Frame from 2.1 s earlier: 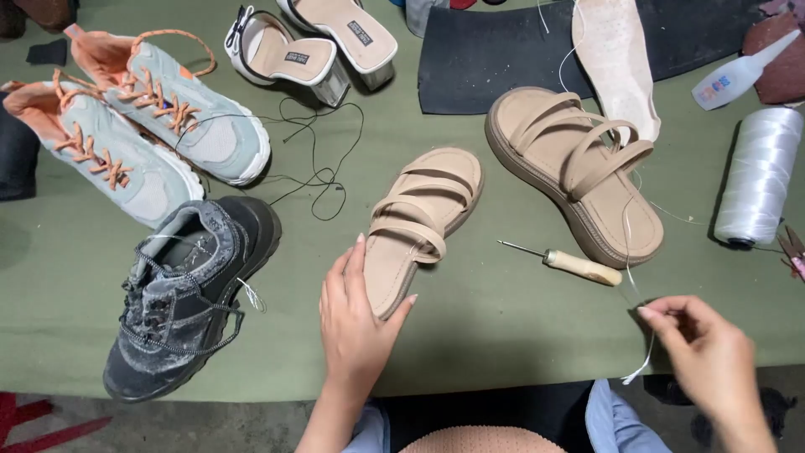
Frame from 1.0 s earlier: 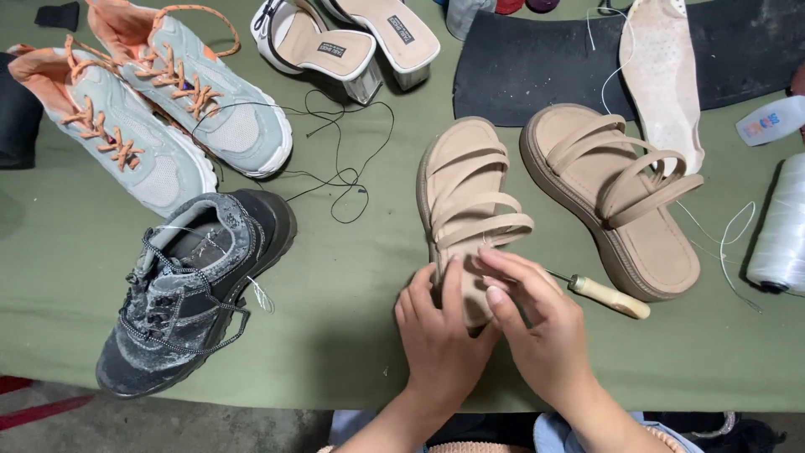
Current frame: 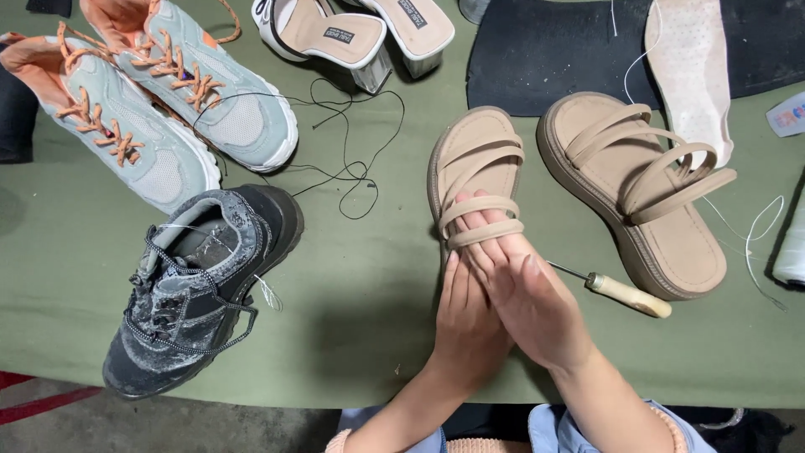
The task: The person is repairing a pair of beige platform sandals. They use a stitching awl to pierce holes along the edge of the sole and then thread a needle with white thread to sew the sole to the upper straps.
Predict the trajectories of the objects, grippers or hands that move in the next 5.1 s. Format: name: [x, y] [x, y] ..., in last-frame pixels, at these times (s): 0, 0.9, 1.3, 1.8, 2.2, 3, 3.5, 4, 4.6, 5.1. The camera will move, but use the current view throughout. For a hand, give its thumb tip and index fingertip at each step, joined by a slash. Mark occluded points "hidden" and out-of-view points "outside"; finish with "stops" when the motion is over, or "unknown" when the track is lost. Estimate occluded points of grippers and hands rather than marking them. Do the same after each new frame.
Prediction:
beige platform sandal (left foot): [478, 201] [484, 213] [485, 217] [480, 217] [435, 213] [517, 241] [519, 242] [516, 248] [546, 244] [535, 237]
left hand: [513, 287]/[495, 256] [526, 310]/[455, 255] [544, 311]/[465, 256] [518, 302]/[464, 256] [433, 303]/[404, 257] [487, 350]/[449, 288] [489, 297]/[481, 270] [474, 293]/[488, 283] [495, 306]/[496, 288] [550, 361]/[503, 292]
right hand: [523, 259]/[473, 194] [535, 303]/[525, 272] [544, 300]/[526, 279] [558, 308]/[549, 280] [550, 296]/[540, 262] [541, 271]/[498, 246] [520, 295]/[509, 245] [521, 300]/[510, 257] [536, 312]/[525, 256] [544, 292]/[480, 264]

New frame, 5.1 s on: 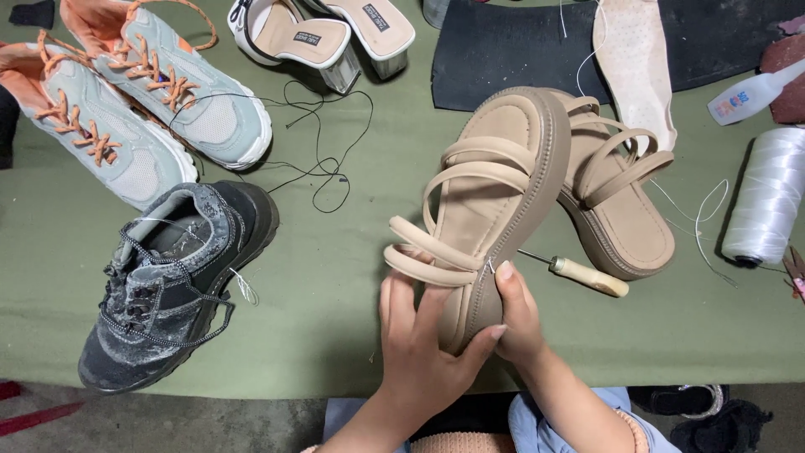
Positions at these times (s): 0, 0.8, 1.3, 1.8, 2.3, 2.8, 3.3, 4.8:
beige platform sandal (left foot): [488, 214] [402, 179] [416, 197] [416, 197] [416, 197] [411, 186] [400, 186] [421, 213]
beige platform sandal (right foot): [610, 189] [593, 181] [598, 163] [569, 183] [564, 187] [596, 175] [571, 180] [512, 200]
left hand: [501, 325]/[458, 264] [413, 262]/[367, 213] [461, 280]/[442, 250] [485, 302]/[477, 282] [428, 270]/[385, 233] [425, 278]/[358, 249] [421, 261]/[363, 241] [479, 304]/[417, 263]
right hand: [498, 265]/[442, 244] [604, 241]/[670, 192] [597, 237]/[668, 203] [569, 261]/[652, 234] [560, 264]/[645, 237] [573, 265]/[656, 268] [559, 260]/[636, 257] [553, 268]/[570, 245]

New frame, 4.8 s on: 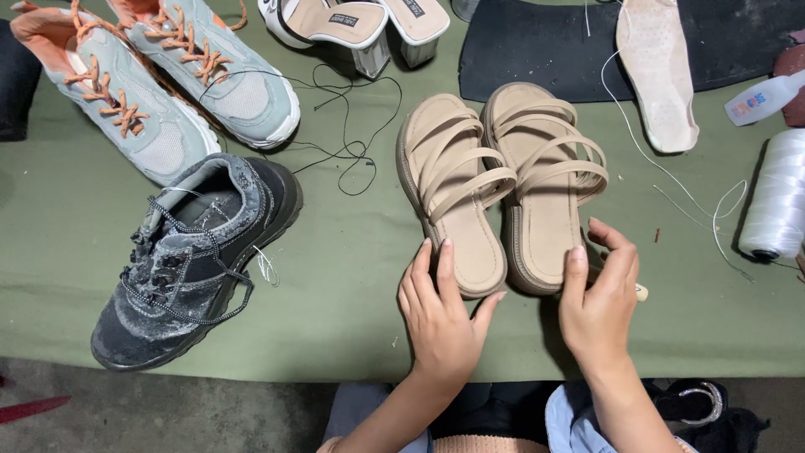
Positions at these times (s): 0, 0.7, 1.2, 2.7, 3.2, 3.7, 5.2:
beige platform sandal (right foot): [541, 185] [544, 188] [544, 188] [575, 246] [581, 241] [580, 239] [582, 253]
wooden-handled stitching awl: [640, 292] [604, 272] [611, 287] [662, 276] stops
left hand: [503, 288]/[446, 244] [497, 292]/[442, 246] [498, 284]/[464, 243] [559, 334]/[546, 274] [556, 266]/[550, 276] [554, 264]/[546, 279] [536, 282]/[531, 263]
right hand: [580, 252]/[597, 230] [615, 274]/[609, 266] [610, 304]/[618, 281] [563, 305]/[621, 249] [559, 306]/[618, 251] [560, 306]/[616, 250] [592, 302]/[612, 257]

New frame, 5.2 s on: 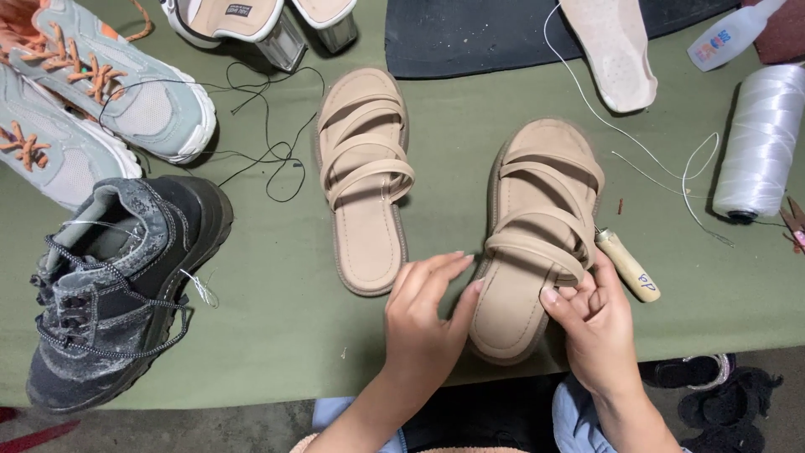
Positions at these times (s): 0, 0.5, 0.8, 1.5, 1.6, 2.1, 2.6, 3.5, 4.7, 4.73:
beige platform sandal (right foot): [536, 237] [496, 220] [498, 220] [497, 221] [499, 223] [507, 224] stops
left hand: [474, 280]/[468, 259] [464, 248]/[457, 246] [452, 250]/[457, 251] [458, 248]/[459, 257] [472, 262]/[464, 254] [406, 251]/[317, 215] [401, 261]/[328, 220] [399, 281]/[312, 216] [405, 302]/[351, 237] [405, 302]/[351, 238]
right hand: [547, 291]/[569, 237] [510, 250]/[517, 223] [512, 251]/[520, 216] [509, 250]/[525, 219] [505, 246]/[522, 215] [579, 275]/[595, 247] [405, 233]/[420, 205] [418, 189]/[408, 192] [395, 254]/[389, 248] [395, 254]/[387, 247]

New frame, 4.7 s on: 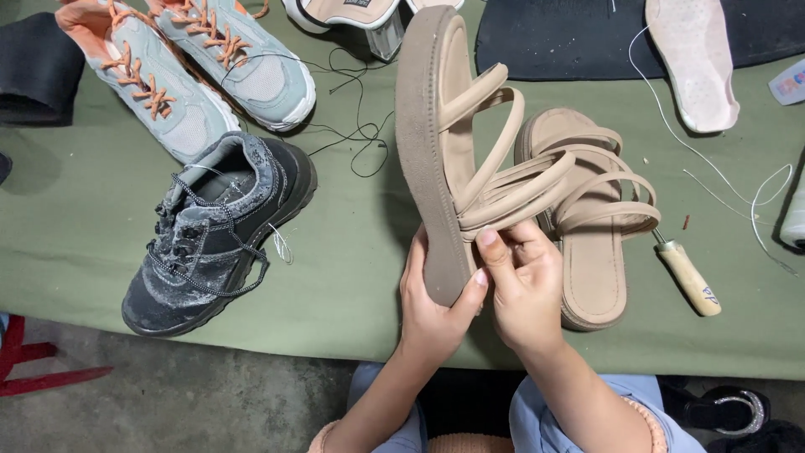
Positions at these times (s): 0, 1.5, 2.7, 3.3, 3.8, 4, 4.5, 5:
beige platform sandal (left foot): [459, 161] [470, 165] [485, 172] [459, 178] [450, 179] [392, 155] [358, 131] [362, 134]
left hand: [485, 271]/[437, 210] [489, 274]/[445, 219] [494, 280]/[465, 232] [481, 271]/[460, 232] [476, 266]/[458, 236] [422, 229]/[421, 217] [360, 168]/[371, 155] [376, 217]/[310, 181]
right hand: [483, 226]/[474, 220] [480, 224]/[481, 228] [501, 216]/[499, 234] [470, 223]/[466, 228] [467, 226]/[461, 230] [466, 282]/[471, 242] [555, 304]/[620, 259] [568, 305]/[639, 263]

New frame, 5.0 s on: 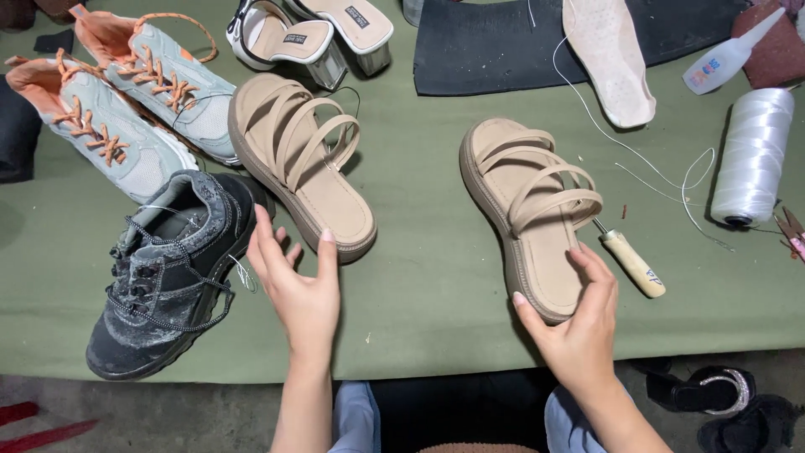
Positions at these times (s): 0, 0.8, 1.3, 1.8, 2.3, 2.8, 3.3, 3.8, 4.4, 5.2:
beige platform sandal (right foot): [526, 216] [459, 206] [455, 205] [454, 203] [455, 204] [464, 199] [440, 219] [440, 220] [441, 221] [434, 228]
left hand: [326, 237]/[257, 209] [432, 256]/[420, 230] [450, 261]/[442, 233] [450, 260]/[445, 235] [451, 260]/[446, 236] [400, 249]/[379, 221] [468, 270]/[445, 242] [453, 245]/[452, 236] [450, 241]/[451, 235] [313, 228]/[270, 211]
right hand: [520, 300]/[577, 253] [520, 282]/[521, 236] [498, 286]/[518, 216] [487, 271]/[523, 204] [483, 263]/[518, 199] [503, 263]/[542, 208] [490, 279]/[505, 214] [483, 255]/[489, 255] [484, 249]/[489, 254] [481, 278]/[504, 206]

